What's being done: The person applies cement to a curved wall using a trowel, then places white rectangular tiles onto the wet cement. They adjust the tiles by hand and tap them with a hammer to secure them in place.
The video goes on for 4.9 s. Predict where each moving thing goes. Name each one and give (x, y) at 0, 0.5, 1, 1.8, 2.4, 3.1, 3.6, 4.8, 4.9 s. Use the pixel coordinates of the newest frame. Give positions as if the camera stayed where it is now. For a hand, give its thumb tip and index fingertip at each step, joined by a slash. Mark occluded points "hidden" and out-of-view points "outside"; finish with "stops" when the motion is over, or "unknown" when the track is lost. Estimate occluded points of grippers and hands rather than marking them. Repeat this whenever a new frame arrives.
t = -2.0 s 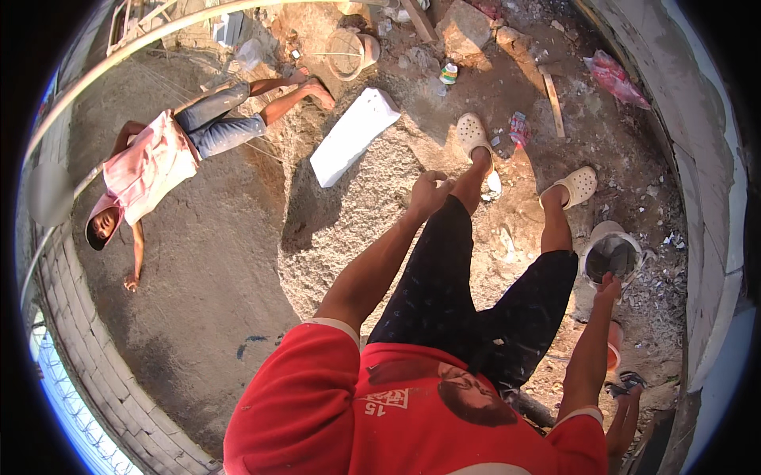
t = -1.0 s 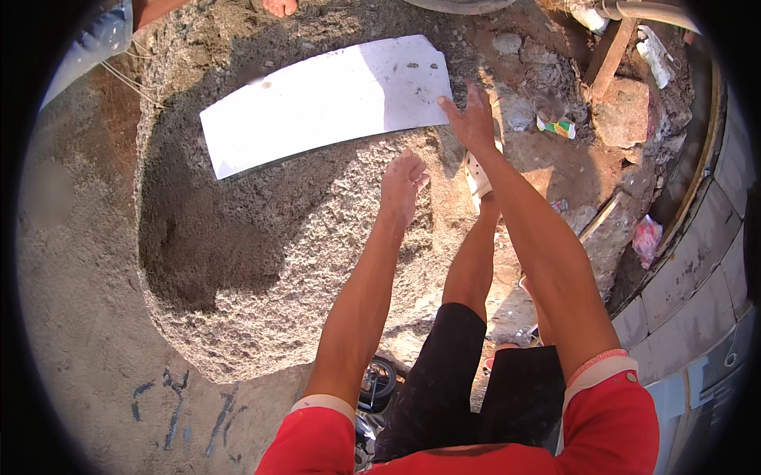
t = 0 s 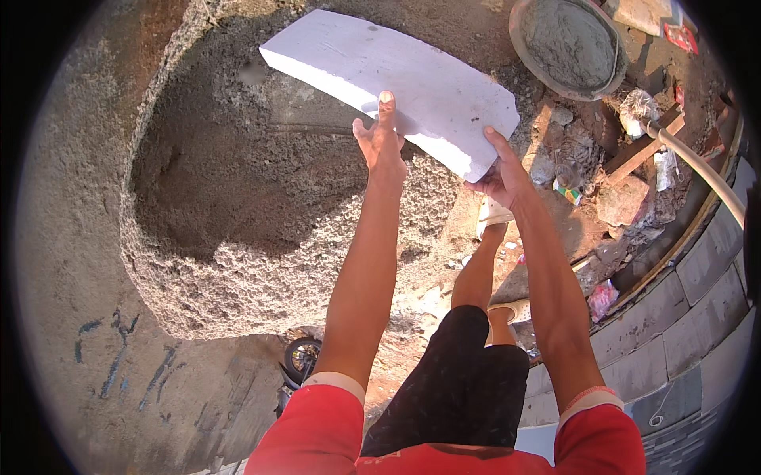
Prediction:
white rectangular block: (392, 89) (421, 185) (516, 334) (600, 374) (574, 389) outside outside (658, 447) (658, 448)
left hand: (395, 99)/(371, 118) (435, 167)/(390, 177) (530, 335)/(518, 309) (534, 364)/(518, 345) (674, 277)/(664, 257) unknown
right hand: (491, 128)/(474, 140) (544, 265)/(534, 256) (568, 338)/(552, 311) (590, 375)/(622, 351) (556, 423)/(598, 407) outside (605, 457)/(628, 458) (625, 419)/(647, 422) (625, 420)/(648, 422)

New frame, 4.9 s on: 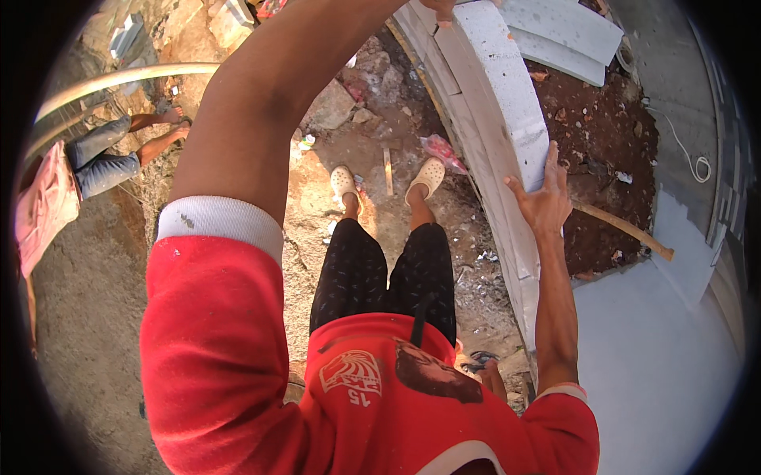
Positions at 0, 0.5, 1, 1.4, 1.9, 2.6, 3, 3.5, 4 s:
white rectangular block: (509, 107) (506, 106) (506, 107) (506, 111) (513, 112) (517, 147) (516, 135) (523, 165) (519, 160)
left hand: (447, 22)/(496, 1) (450, 20)/(492, 2) (453, 17)/(490, 4) (451, 16)/(491, 4) (450, 17)/(496, 6) (455, 69)/(506, 39) (483, 97)/(500, 63) (487, 122)/(514, 98) (472, 103)/(520, 92)
right hand: (507, 180)/(557, 143) (507, 181)/(556, 143) (507, 180)/(555, 142) (507, 181)/(556, 143) (503, 180)/(554, 142) (561, 151)/(581, 145) (543, 178)/(569, 166) (512, 233)/(541, 224) (543, 302)/(558, 302)

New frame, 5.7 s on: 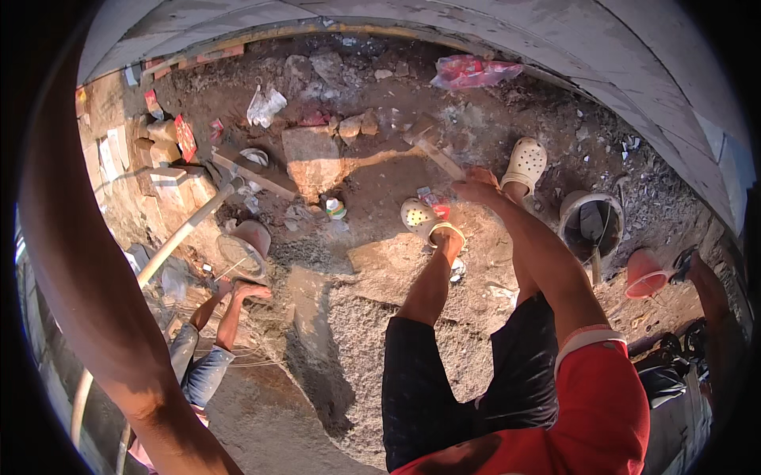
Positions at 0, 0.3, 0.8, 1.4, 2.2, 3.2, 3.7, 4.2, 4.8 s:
wooden-handled hatchet: (438, 154) (577, 233) hidden (686, 54) (706, 92) (719, 141) hidden hidden hidden
right hand: (457, 189)/(463, 175) (579, 278)/(587, 260) (720, 162)/(712, 154) (706, 111)/(699, 92) (712, 124)/(706, 104) (715, 187)/(706, 191) unknown

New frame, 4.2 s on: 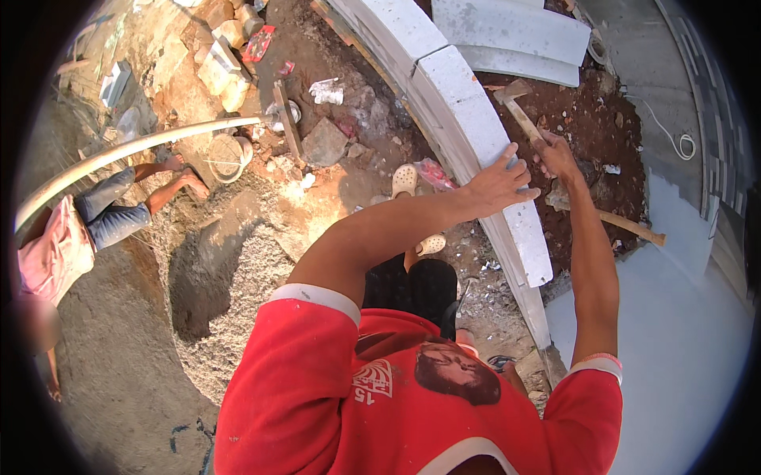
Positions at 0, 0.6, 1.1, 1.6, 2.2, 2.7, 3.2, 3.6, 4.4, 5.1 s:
white rectangular block: (490, 160) (490, 159) (494, 164) (501, 181) (502, 191) (493, 174) (488, 171) (491, 170) (499, 181) (495, 181)
wooden-handled hatchet: (520, 114) (530, 120) (521, 162) (563, 188) (550, 199) (550, 207) (540, 221) (543, 192) (546, 168) (482, 86)
left hand: (513, 191)/(536, 191) (514, 192)/(532, 190) (472, 86)/(407, 57) (451, 62)/(412, 39) (444, 51)/(402, 33) (439, 46)/(408, 37) (437, 41)/(414, 32) (431, 41)/(399, 37) (505, 169)/(500, 125) (504, 167)/(499, 120)
right hand: (534, 139)/(529, 134) (535, 146)/(532, 140) (529, 178)/(523, 170) (563, 213)/(565, 205) (557, 225)/(558, 215) (558, 232)/(558, 218) (550, 239)/(547, 225) (552, 217)/(551, 202) (553, 210)/(561, 196) (508, 129)/(513, 101)

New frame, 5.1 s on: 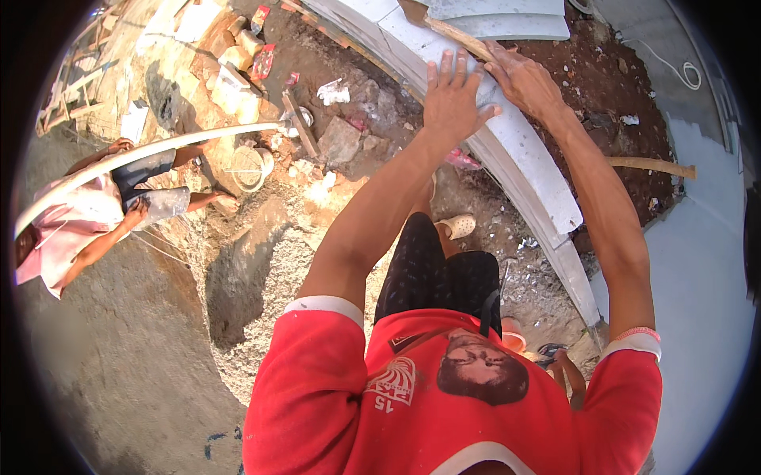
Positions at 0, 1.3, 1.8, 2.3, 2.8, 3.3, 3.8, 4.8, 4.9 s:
white rectangular block: (493, 125) (521, 154) (497, 120) (496, 120) (505, 119) (509, 137) (497, 129) (508, 135) (505, 132)
wooden-handled hatchet: (449, 32) (557, 201) (555, 143) (469, 51) (488, 57) (574, 173) (544, 188) (496, 313) (482, 321)
left hand: (499, 109)/(480, 64) (508, 136)/(499, 80) (515, 142)/(508, 87) (520, 148)/(506, 92) (520, 144)/(511, 91) (511, 137)/(497, 75) (502, 132)/(489, 71) (498, 131)/(506, 98) (494, 135)/(508, 108)
right hand: (488, 66)/(485, 39) (565, 249)/(576, 230) (569, 197)/(580, 174) (509, 90)/(506, 62) (528, 102)/(529, 75) (582, 228)/(594, 207) (559, 240)/(571, 218) (473, 329)/(473, 331) (460, 332)/(456, 334)

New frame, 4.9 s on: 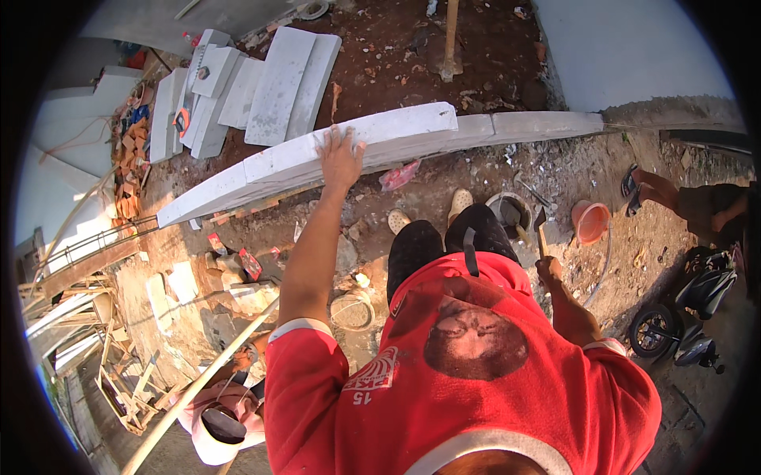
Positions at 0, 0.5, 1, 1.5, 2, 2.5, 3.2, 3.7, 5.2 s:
white rectangular block: (360, 138) (361, 138) (388, 129) stops
wooden-handled hatchet: (542, 234) (521, 237) (522, 252) (541, 259) (496, 213) (458, 200) (466, 201) hidden hidden
white mortar bucket: (510, 214) (510, 214) (510, 214) (510, 214) (510, 214) (510, 214) (514, 214) (537, 191) (473, 191)
wooden-handled trowel: (516, 224) (516, 224) (516, 224) (516, 224) (516, 224) (516, 224) (513, 220) (530, 217) (497, 149)
left hand: (362, 146)/(347, 126) (359, 156)/(351, 126) (436, 205)/(439, 183) (489, 132)/(482, 113) (480, 199)/(470, 192) (465, 206)/(453, 207) (486, 234)/(483, 228) (504, 213)/(502, 207) (446, 223)/(440, 222)
right hand: (538, 261)/(538, 265) (512, 263)/(513, 267) (516, 274)/(515, 279) (536, 283)/(534, 285) (487, 236)/(487, 241) (461, 230)/(463, 223) (514, 233)/(515, 229) (538, 236)/(530, 215) (521, 186)/(516, 170)

